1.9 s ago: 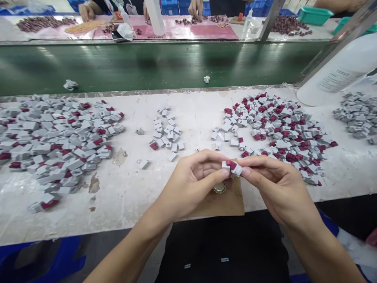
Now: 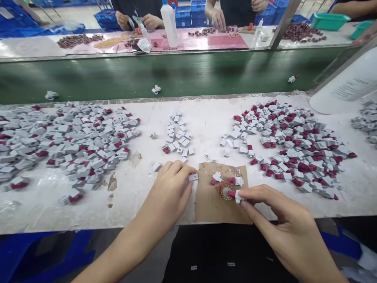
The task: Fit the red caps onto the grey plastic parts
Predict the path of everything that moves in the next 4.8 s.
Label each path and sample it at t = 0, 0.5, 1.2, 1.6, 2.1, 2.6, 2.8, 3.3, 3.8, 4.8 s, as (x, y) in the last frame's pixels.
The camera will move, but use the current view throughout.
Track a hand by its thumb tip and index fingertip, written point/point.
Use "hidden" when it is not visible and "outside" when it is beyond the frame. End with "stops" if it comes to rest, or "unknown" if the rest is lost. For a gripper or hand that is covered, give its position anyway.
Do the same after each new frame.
red and grey plastic part: (236, 195) (234, 193) (251, 173) (242, 176) (222, 103) (195, 84) (73, 90) stops
red and grey plastic part: (293, 79) (293, 79) (293, 79) (293, 79) (293, 79) (229, 71) (223, 95) (237, 155) (246, 198) (247, 192)
small grey plastic block: (193, 177) (188, 192) (232, 169) (233, 172) hidden hidden hidden hidden hidden hidden
left hand: (189, 178)/(197, 177) (184, 189)/(188, 193) (246, 176)/(239, 168) (246, 185)/(242, 173) (219, 110)/(219, 109) (195, 89)/(193, 82) (224, 93)/(221, 97) (242, 156)/(237, 155) (177, 153)/(181, 149) (202, 183)/(201, 181)
right hand: (243, 201)/(237, 198) (243, 198)/(237, 197) (255, 174)/(255, 169) (244, 178)/(245, 172) (241, 106)/(238, 96) (228, 81)/(230, 74) (220, 107)/(229, 99) (236, 162)/(237, 161) (252, 204)/(251, 203) (248, 194)/(245, 192)

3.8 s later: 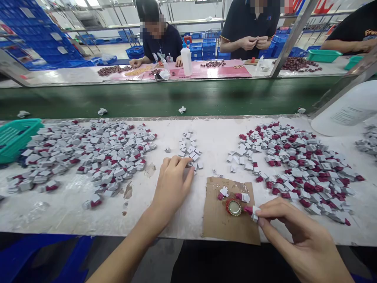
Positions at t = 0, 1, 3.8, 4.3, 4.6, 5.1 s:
red and grey plastic part: (252, 211) (252, 203) (198, 114) stops
red and grey plastic part: (302, 111) (302, 111) hidden (246, 207) (243, 209) (261, 191)
small grey plastic block: hidden hidden hidden hidden (203, 187) (241, 187)
left hand: (188, 167)/(192, 162) (211, 196)/(210, 194) (195, 152)/(198, 152) (210, 171)/(211, 171) (205, 190)/(208, 187) (250, 194)/(245, 185)
right hand: (259, 220)/(257, 219) (254, 209)/(251, 206) unknown

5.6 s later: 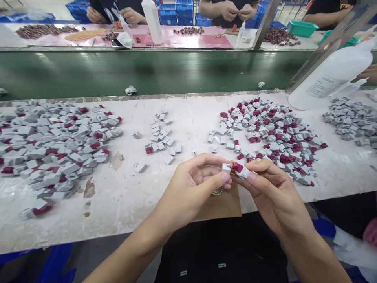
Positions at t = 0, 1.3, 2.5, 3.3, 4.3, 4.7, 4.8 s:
red and grey plastic part: hidden (200, 83) (118, 86) stops
red and grey plastic part: (262, 84) hidden (224, 120) (225, 196) (239, 175) (237, 175) (235, 176)
small grey plastic block: hidden hidden (196, 129) (188, 170) (220, 168) (226, 170) (225, 170)
left hand: (237, 172)/(234, 165) (199, 87)/(198, 86) (207, 130)/(203, 125) (195, 172)/(192, 167) (231, 172)/(226, 166) (236, 175)/(235, 168) (235, 177)/(235, 170)
right hand: (247, 171)/(249, 171) (230, 89)/(228, 87) (225, 125)/(222, 123) (233, 198)/(228, 192) (246, 171)/(247, 170) (244, 171)/(245, 171) (243, 172)/(243, 172)

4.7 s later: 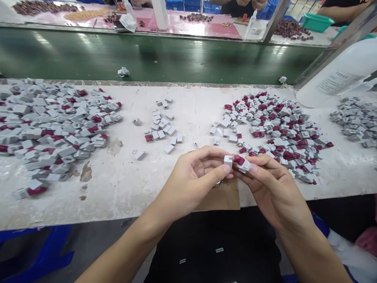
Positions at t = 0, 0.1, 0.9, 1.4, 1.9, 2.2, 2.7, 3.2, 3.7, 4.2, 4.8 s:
red and grey plastic part: hidden hidden (211, 69) (193, 61) outside stops
red and grey plastic part: (283, 79) (283, 79) (265, 74) (252, 64) (251, 104) (249, 174) (229, 181) (219, 179) (234, 163) (236, 155) (211, 89)
small grey plastic block: hidden hidden hidden hidden hidden hidden (182, 167) (183, 173) (219, 161) (226, 158) hidden
left hand: (239, 166)/(237, 159) (238, 168)/(238, 161) (207, 85)/(206, 80) (189, 78)/(189, 71) (176, 139)/(177, 137) (181, 144)/(183, 144) (184, 170)/(185, 167) (189, 177)/(180, 174) (229, 166)/(227, 159) (234, 163)/(232, 157) (210, 99)/(211, 97)
right hand: (247, 163)/(248, 162) (245, 163)/(246, 163) (264, 82)/(261, 78) (252, 61)/(254, 78) unknown

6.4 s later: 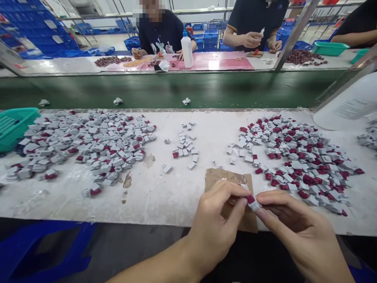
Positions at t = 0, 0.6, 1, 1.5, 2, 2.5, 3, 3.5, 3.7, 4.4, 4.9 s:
red and grey plastic part: (252, 202) (244, 200) (242, 196) (251, 191) (264, 178) (260, 174) (252, 174) (254, 180) (252, 177) (215, 97) (151, 99)
red and grey plastic part: hidden (307, 109) (307, 109) (307, 109) (307, 109) (307, 109) (307, 109) (307, 109) (307, 109) (231, 101) (239, 112)
small grey plastic block: hidden hidden (200, 182) (210, 182) (236, 172) (240, 170) (241, 172) (246, 177) (245, 174) hidden hidden
left hand: (248, 198)/(256, 201) (197, 170)/(200, 170) (199, 184)/(204, 180) (220, 184)/(215, 179) (245, 174)/(241, 168) (245, 168)/(244, 166) (248, 172)/(245, 169) (252, 182)/(252, 177) (250, 178)/(250, 174) (215, 103)/(214, 100) (231, 109)/(228, 109)
right hand: (258, 209)/(259, 205) (250, 207)/(246, 208) (250, 202)/(245, 205) (255, 194)/(255, 193) (266, 180)/(266, 178) (261, 175)/(262, 176) (255, 177)/(257, 177) (257, 186)/(260, 187) (254, 181)/(257, 182) (227, 105)/(229, 100) (230, 117)/(233, 116)

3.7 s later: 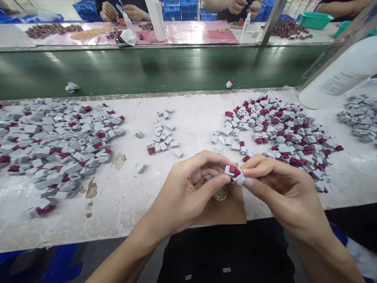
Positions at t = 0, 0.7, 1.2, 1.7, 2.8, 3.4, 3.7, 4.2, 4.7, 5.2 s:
red and grey plastic part: (237, 175) (194, 80) (88, 70) stops
red and grey plastic part: (230, 83) (212, 83) (220, 93) (224, 146) (227, 200) (251, 176) (251, 178) (246, 176) (200, 84) hidden
red and grey plastic part: hidden hidden (286, 67) (286, 67) (286, 67) (286, 67) (286, 67) (286, 67) (286, 67) (211, 65)
small grey plastic block: hidden hidden hidden hidden (185, 172) (230, 172) (232, 171) (235, 173) hidden hidden
left hand: (235, 174)/(235, 169) (195, 85)/(193, 81) (211, 90)/(208, 92) (223, 147)/(223, 144) (184, 174)/(186, 175) (238, 177)/(232, 170) (242, 177)/(236, 169) (246, 181)/(244, 174) (198, 89)/(197, 85) (199, 82)/(201, 75)
right hand: (240, 177)/(244, 179) (209, 88)/(211, 82) (211, 101)/(214, 100) (229, 151)/(231, 147) (233, 198)/(229, 206) (258, 174)/(258, 174) (258, 176)/(258, 175) (249, 178)/(251, 178) (235, 77)/(233, 77) (213, 73)/(216, 71)

